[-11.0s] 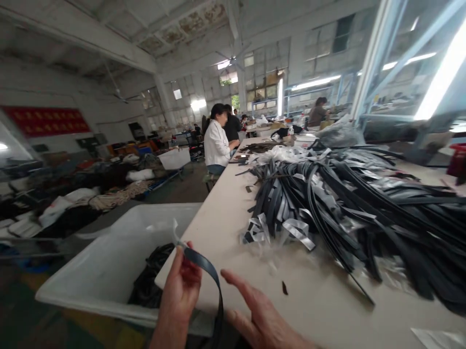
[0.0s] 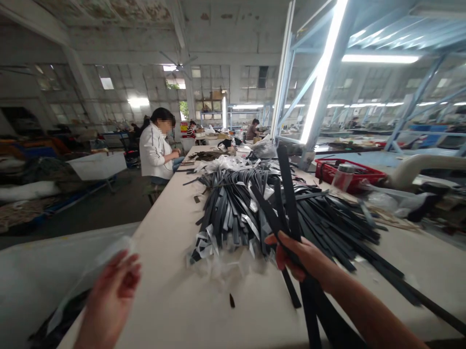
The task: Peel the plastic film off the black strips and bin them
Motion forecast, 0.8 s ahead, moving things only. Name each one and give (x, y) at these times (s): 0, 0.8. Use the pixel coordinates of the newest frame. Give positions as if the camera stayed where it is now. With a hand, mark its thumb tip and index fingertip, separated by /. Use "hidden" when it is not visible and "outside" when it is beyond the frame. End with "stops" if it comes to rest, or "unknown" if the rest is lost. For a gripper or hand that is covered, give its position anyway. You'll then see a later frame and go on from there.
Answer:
bunch of black strips: (297, 252) (220, 289)
clear plastic film sleeve: (98, 269) outside
left hand: (148, 264)/(143, 260) outside/(181, 344)
right hand: (275, 231)/(265, 244) (201, 315)/(199, 304)

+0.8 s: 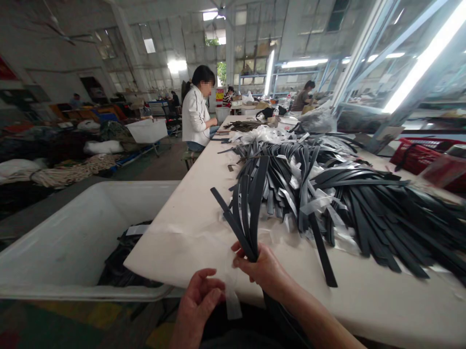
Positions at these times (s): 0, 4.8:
left hand: (219, 286)/(216, 274) (213, 270)/(216, 274)

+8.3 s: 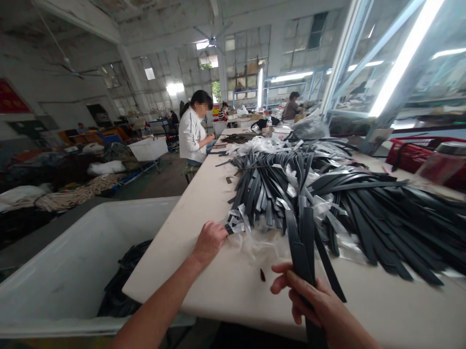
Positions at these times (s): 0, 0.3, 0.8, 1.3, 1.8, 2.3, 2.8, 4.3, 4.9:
bunch of black strips: (306, 271) (291, 269) (260, 268) (263, 268) (265, 270) (260, 272) (262, 256) (238, 263) (236, 268)
clear plastic film sleeve: (242, 223) (227, 240) (240, 311) (249, 314) (243, 304) (243, 332) (243, 300) (226, 297) (215, 293)
left hand: (227, 237)/(229, 239) (212, 261)/(218, 261) outside (246, 298)/(257, 323) (229, 313)/(231, 312) (229, 326)/(228, 312) outside (225, 306)/(235, 311) (237, 322)/(242, 328)
right hand: (286, 268)/(272, 269) (273, 267)/(260, 274) (243, 264)/(238, 274) (247, 272)/(243, 279) (248, 274)/(242, 281) (241, 290)/(237, 288) (253, 258)/(244, 265) (230, 295)/(230, 304) (230, 293)/(232, 304)

